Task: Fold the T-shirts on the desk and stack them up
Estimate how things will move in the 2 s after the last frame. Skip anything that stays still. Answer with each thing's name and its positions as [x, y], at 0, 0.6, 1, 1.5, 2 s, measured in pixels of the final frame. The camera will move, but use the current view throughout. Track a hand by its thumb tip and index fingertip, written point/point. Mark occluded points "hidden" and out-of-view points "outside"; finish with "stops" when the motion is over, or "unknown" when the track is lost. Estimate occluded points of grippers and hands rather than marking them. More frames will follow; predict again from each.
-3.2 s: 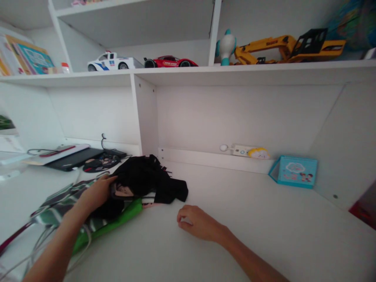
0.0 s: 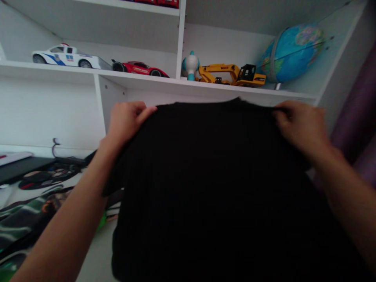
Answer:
black T-shirt with colorful cartoon print: [214, 196] [202, 226] [197, 222] [202, 219] [200, 217]
left hand: [155, 111]/[146, 119] [189, 213]/[184, 197] [185, 194]/[183, 185] unknown
right hand: [278, 114]/[272, 110] [220, 221]/[217, 206] [224, 237]/[221, 217] [239, 189]/[241, 194] [232, 183]/[230, 181]

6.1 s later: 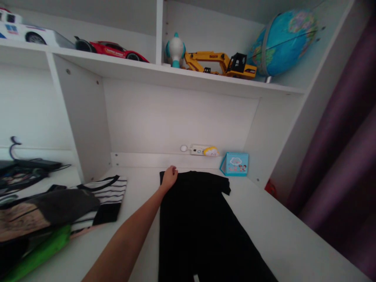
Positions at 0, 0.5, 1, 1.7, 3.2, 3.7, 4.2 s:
black T-shirt with colorful cartoon print: [200, 225] [185, 221] [185, 221] [185, 219] [172, 225] [168, 223] [162, 221]
left hand: [177, 171]/[177, 168] [167, 182]/[166, 175] [169, 204]/[167, 192] [168, 204]/[166, 192] [167, 176]/[162, 172] unknown

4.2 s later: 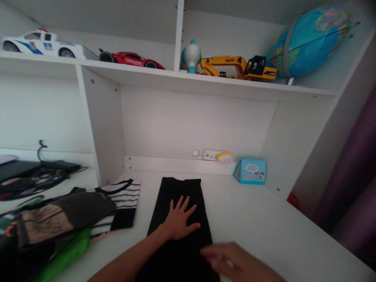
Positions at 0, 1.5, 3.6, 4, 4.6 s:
black T-shirt with colorful cartoon print: [179, 227] [179, 227] [179, 227] [183, 253] [181, 225]

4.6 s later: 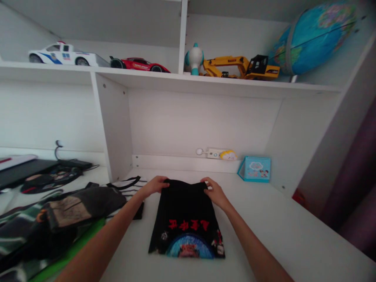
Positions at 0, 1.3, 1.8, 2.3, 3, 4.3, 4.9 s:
black T-shirt with colorful cartoon print: [187, 219] [187, 213] [191, 185] [197, 216] [202, 214] [197, 216] [237, 241]
left hand: [170, 186]/[171, 186] [168, 184]/[165, 183] [171, 163]/[170, 160] [163, 195]/[169, 189] [186, 201]/[188, 199] [193, 206]/[196, 196] [193, 205]/[192, 201]
right hand: [208, 192]/[201, 183] [200, 181]/[202, 180] [209, 163]/[211, 161] [224, 206]/[217, 205] outside/[181, 264] [191, 251]/[186, 233] [224, 245]/[223, 224]

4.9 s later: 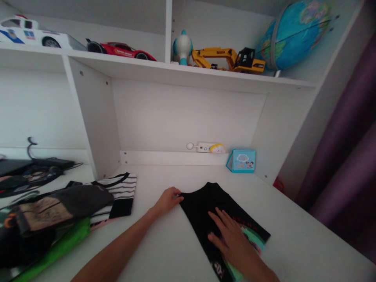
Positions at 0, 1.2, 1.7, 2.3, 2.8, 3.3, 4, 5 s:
black T-shirt with colorful cartoon print: [223, 227] [260, 225] [276, 229] [299, 235] stops
white T-shirt with black stripes: [119, 195] [119, 195] [119, 195] [119, 195] [121, 195] [116, 152] [196, 222] [188, 238]
left hand: [183, 198]/[182, 194] [178, 190]/[180, 191] [177, 194]/[180, 193] [167, 189]/[169, 186] [122, 183]/[121, 183] [110, 133]/[107, 136] [171, 146]/[170, 148] [156, 203]/[163, 213]
right hand: [212, 233]/[212, 213] [242, 236]/[246, 218] unknown

